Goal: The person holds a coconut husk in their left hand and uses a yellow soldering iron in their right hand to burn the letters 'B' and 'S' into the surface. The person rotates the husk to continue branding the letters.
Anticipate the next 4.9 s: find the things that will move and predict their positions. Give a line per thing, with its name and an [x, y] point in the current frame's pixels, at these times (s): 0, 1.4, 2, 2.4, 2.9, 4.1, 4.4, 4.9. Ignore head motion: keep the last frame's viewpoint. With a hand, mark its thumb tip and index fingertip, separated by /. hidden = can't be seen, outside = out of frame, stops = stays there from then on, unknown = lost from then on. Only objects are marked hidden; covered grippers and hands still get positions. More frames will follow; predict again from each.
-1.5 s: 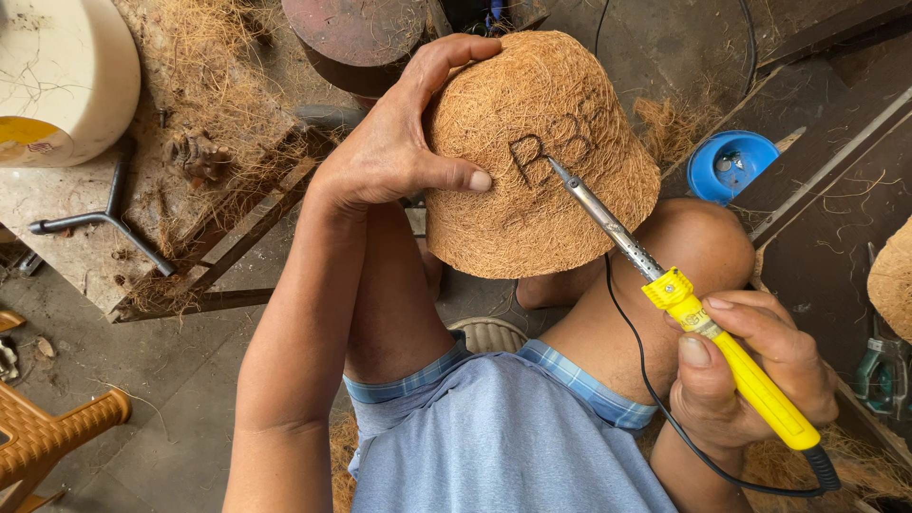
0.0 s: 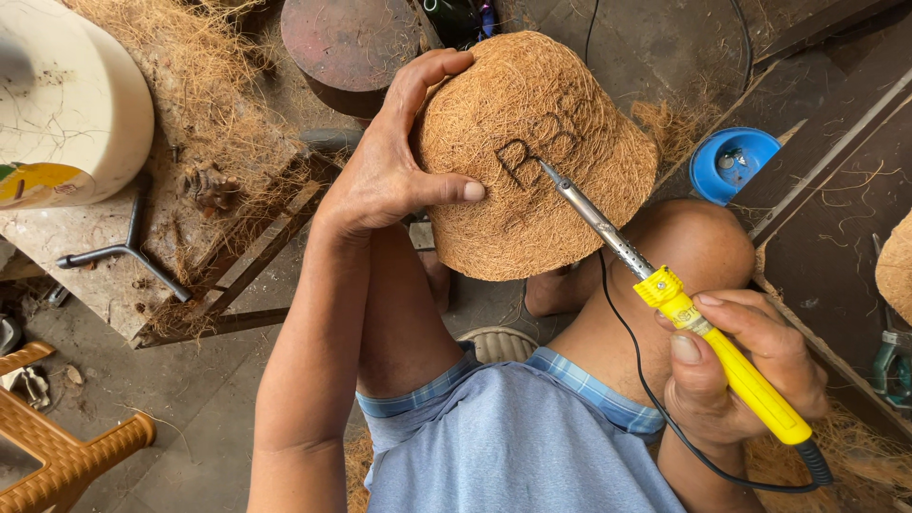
coconut-fiber husk with burned letters: [534, 157] [535, 141] [537, 123] [559, 132] [586, 129] [493, 112] stops
yellow soldering iron: [673, 299] [673, 294] [703, 198] [711, 151] [751, 146] [687, 279] [680, 277] [673, 275]
left hand: [476, 197]/[464, 64] [479, 188]/[453, 50] [496, 198]/[408, 95] [529, 232]/[428, 106] [535, 237]/[467, 130] [474, 217]/[395, 101] [478, 219]/[399, 104] [477, 221]/[403, 106]
right hand: [692, 335]/[712, 307] [698, 329]/[720, 305] [782, 237]/[746, 198] [777, 188]/[744, 161] [824, 174]/[780, 148] [712, 314]/[734, 291] [700, 311]/[724, 285] [692, 310]/[717, 281]

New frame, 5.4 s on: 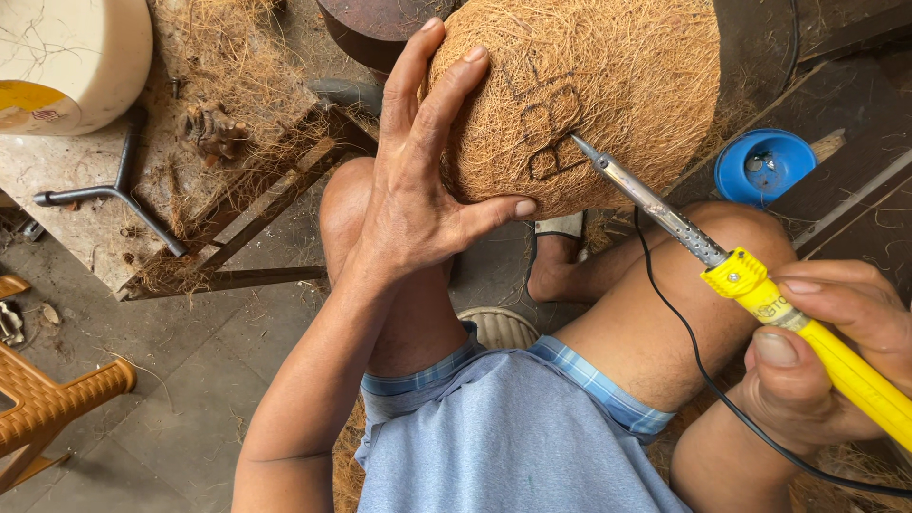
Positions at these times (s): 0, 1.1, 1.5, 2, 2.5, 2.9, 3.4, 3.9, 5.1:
coconut-fiber husk with burned letters: [577, 94] [582, 101] [582, 102] [581, 99] [579, 97] [577, 89] [576, 85] [571, 70] [568, 59]
yellow soldering iron: [747, 284] [756, 285] [756, 285] [747, 284] [743, 284] [736, 284] [734, 283] [717, 283] [711, 279]
left hand: [533, 208]/[478, 62] [532, 214]/[484, 65] [530, 214]/[483, 65] [530, 210]/[481, 64] [529, 207]/[479, 63] [528, 206]/[472, 64] [530, 205]/[466, 61] [531, 197]/[453, 61] [533, 192]/[445, 60]
right hand: [776, 328]/[800, 291] [790, 328]/[810, 296] [790, 327]/[808, 295] [772, 327]/[803, 291] [771, 327]/[799, 293] [763, 329]/[791, 290] [766, 330]/[790, 296] [745, 332]/[767, 300] [740, 330]/[760, 289]

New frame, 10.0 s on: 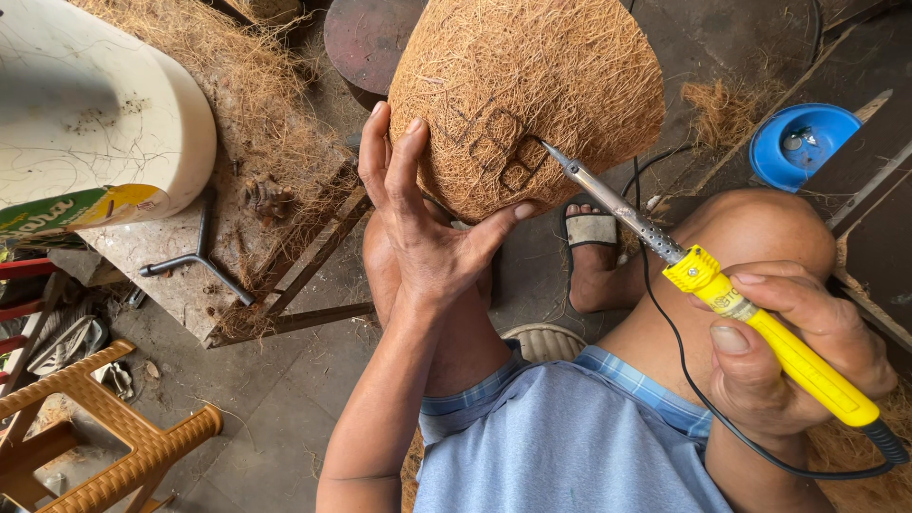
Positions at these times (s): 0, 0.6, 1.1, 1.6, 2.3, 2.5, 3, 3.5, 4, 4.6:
yellow soldering iron: [703, 278] [710, 280] [714, 282] [703, 283] [707, 287] [707, 288] [710, 289] [719, 296] stops
right hand: [733, 325]/[756, 287] [743, 325]/[765, 289] [750, 321]/[775, 287] [731, 323]/[757, 291] [736, 330]/[758, 295] [737, 331]/[763, 297] [743, 334]/[775, 304] [764, 341]/[781, 308] [758, 337]/[778, 305] [769, 337]/[781, 302]

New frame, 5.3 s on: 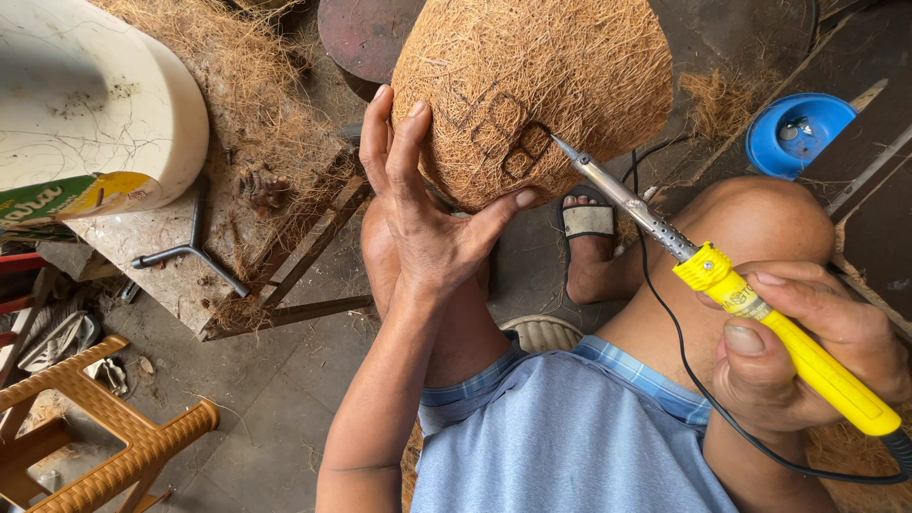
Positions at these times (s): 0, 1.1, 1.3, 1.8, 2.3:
coconut-fiber husk with burned letters: [530, 84] [527, 84] [532, 81] [603, 171] [627, 181]
yellow soldering iron: [714, 275] [712, 276] [755, 290] outside [814, 194]
left hand: [529, 197]/[424, 114] [528, 195]/[420, 114] [525, 198]/[418, 109] [552, 235]/[509, 72] [562, 218]/[554, 73]
right hand: [748, 319]/[777, 289] [745, 322]/[776, 288] [823, 345]/[828, 293] outside [895, 224]/[849, 190]

